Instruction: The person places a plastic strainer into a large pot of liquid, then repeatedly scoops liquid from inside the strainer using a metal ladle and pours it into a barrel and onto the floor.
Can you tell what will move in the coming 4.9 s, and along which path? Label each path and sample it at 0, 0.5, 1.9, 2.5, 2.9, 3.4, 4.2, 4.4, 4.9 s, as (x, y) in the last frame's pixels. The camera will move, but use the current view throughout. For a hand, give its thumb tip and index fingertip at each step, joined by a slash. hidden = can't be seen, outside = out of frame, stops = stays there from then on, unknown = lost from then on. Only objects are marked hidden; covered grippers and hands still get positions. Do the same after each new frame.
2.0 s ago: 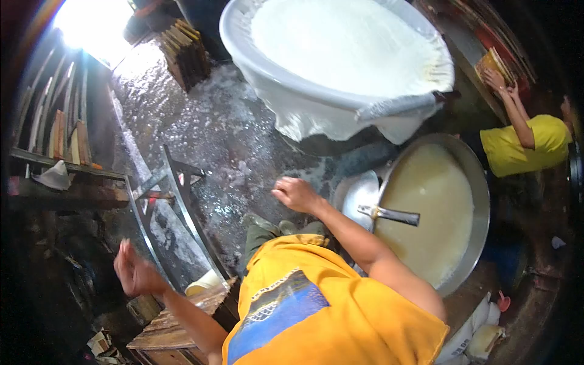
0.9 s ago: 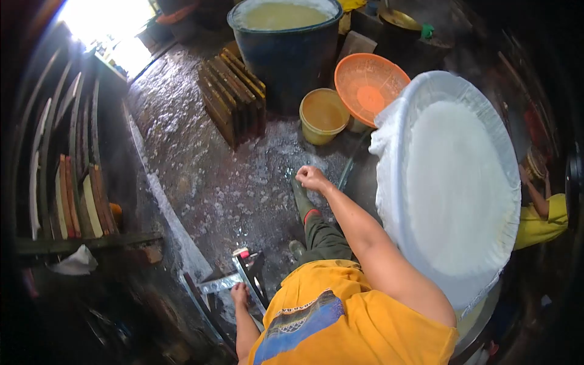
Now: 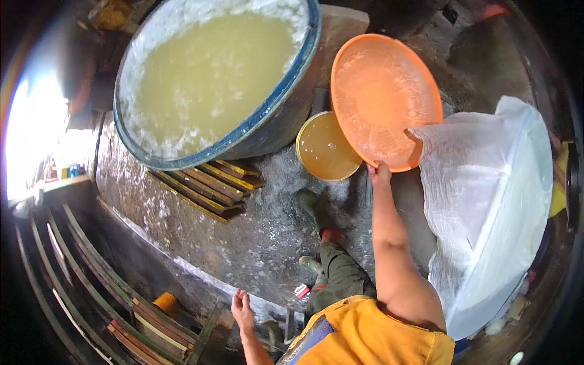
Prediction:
orange plastic strainer: (385, 102) (380, 225) outside (496, 328) (499, 296) (498, 287) (496, 291) (495, 288) (493, 287)
left hand: (246, 296)/(241, 290) (251, 295)/(250, 293) outside (484, 328)/(487, 326) (487, 311)/(488, 307) (484, 313)/(481, 310) (479, 321)/(481, 318) stops
right hand: (376, 161)/(376, 159) (378, 267)/(371, 259) outside (449, 364)/(449, 363) (431, 350)/(430, 350) (448, 341)/(448, 342) stops

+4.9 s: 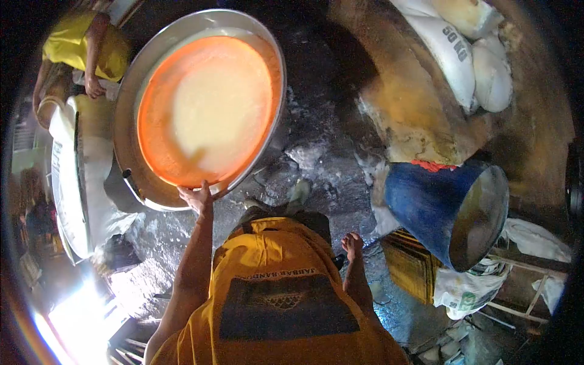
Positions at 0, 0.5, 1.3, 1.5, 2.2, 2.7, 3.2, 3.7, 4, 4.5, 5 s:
large metal ladle: (142, 198) (142, 198) (139, 203) (109, 193) (218, 39) (222, 104) (208, 101) (408, 145) (482, 201) (311, 30) (235, 82)
left hand: (203, 180)/(178, 185) (198, 179)/(174, 186) (130, 173)/(131, 173) (129, 167)/(130, 171) (158, 164)/(147, 156) (147, 181)/(136, 177) (152, 183)/(140, 180) (162, 188)/(157, 199) (173, 175)/(165, 183) (178, 193)/(169, 199) (166, 195)/(167, 203)
right hand: (348, 235)/(349, 232) (362, 226)/(357, 229) (304, 150)/(307, 138) (185, 131)/(183, 119) (206, 85)/(208, 89) (213, 135)/(216, 138) (208, 140)/(211, 144) (396, 204)/(395, 209) (461, 217)/(456, 219) (294, 92)/(297, 97) (234, 117)/(237, 118)

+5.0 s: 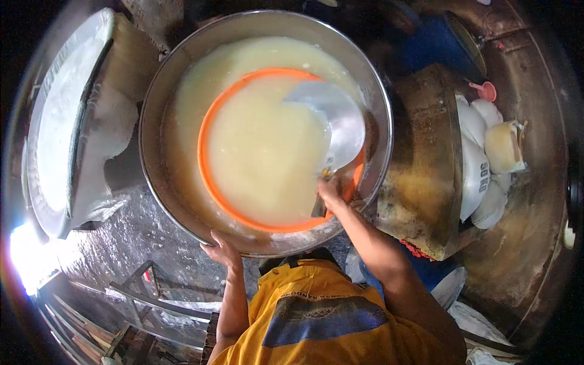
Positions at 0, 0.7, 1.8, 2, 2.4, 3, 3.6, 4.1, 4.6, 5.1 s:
large metal ladle: (324, 128) (318, 174) (480, 229) (428, 154) (328, 125) (290, 165) (444, 272) (485, 284) (380, 115) (276, 154)
left hand: (212, 232)/(204, 236) (210, 233)/(199, 241) (225, 218)/(213, 221) (215, 229)/(205, 232) (213, 236)/(206, 236) (211, 235)/(206, 234) (222, 218)/(212, 220) (236, 214)/(225, 215) (211, 232)/(208, 232) (211, 234)/(205, 232)
right hand: (320, 176)/(321, 177) (330, 244)/(329, 248) (445, 261)/(441, 265) (399, 209)/(398, 212) (327, 172)/(327, 173) (307, 230)/(308, 232) (419, 300)/(415, 300) (458, 288)/(455, 293) (362, 171)/(365, 167) (288, 205)/(294, 211)

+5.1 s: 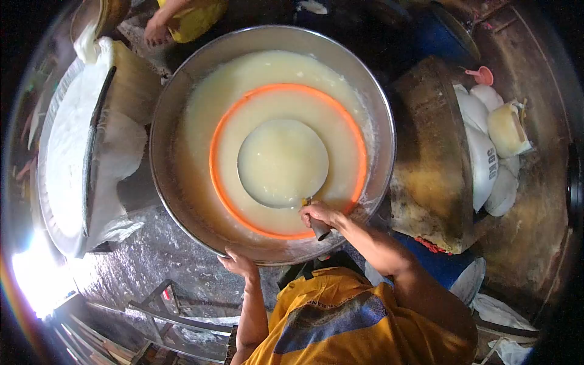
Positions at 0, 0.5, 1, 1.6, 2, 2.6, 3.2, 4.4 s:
large metal ladle: (284, 165) (371, 189) (465, 275) (461, 170) (334, 123) (294, 172) (455, 256) (335, 123)
left hand: (226, 249)/(221, 247) (221, 244)/(217, 245) (237, 226)/(229, 227) (238, 240)/(226, 240) (226, 245)/(221, 243) (228, 246)/(222, 244) (247, 226)/(233, 227) (226, 244)/(220, 246)
right hand: (301, 213)/(307, 218) (374, 258)/(375, 260) (441, 292)/(440, 295) (432, 227)/(431, 228) (339, 171)/(346, 168) (316, 231)/(318, 234) (427, 293)/(426, 295) (338, 167)/(346, 164)

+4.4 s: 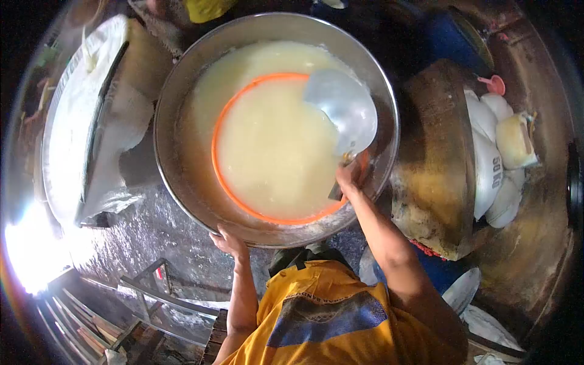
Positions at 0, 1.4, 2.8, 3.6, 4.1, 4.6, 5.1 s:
large metal ladle: (340, 114) (464, 289) (286, 149) (463, 278) (512, 266) (361, 106) (280, 151)
left hand: (219, 225)/(212, 227) (231, 208)/(217, 212) (219, 224)/(213, 223) (233, 216)/(222, 218) (241, 214)/(230, 216) (217, 224)/(214, 222) (218, 225)/(214, 223)
right hand: (340, 159)/(348, 157) (442, 300)/(442, 301) (297, 200)/(302, 206) (436, 306)/(432, 307) (477, 280)/(475, 284) (361, 159)/(367, 159) (295, 201)/(299, 204)

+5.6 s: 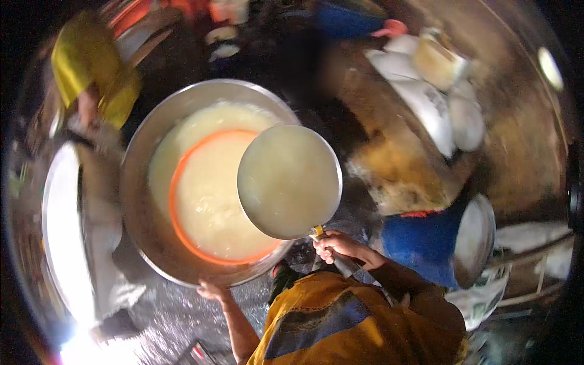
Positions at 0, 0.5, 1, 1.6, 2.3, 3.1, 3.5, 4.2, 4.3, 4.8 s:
large metal ladle: (290, 183) (468, 224) (467, 151) (250, 156) (231, 199) (479, 233) (479, 165) (241, 176) (234, 193) (241, 193)
left hand: (201, 278)/(202, 282) (212, 273)/(203, 276) (216, 274)/(205, 276) (200, 277)/(199, 280) (202, 279)/(202, 280) (229, 260)/(218, 261) (221, 270)/(209, 270) (203, 277)/(201, 277) stops
right hand: (319, 244)/(321, 247) (448, 255)/(448, 255) (441, 210)/(441, 213) (270, 192)/(274, 190) (269, 243)/(271, 245) (464, 249)/(460, 249) (453, 211)/(451, 213) (265, 211)/(267, 209) (259, 225)/(261, 228) (286, 240)/(288, 242)

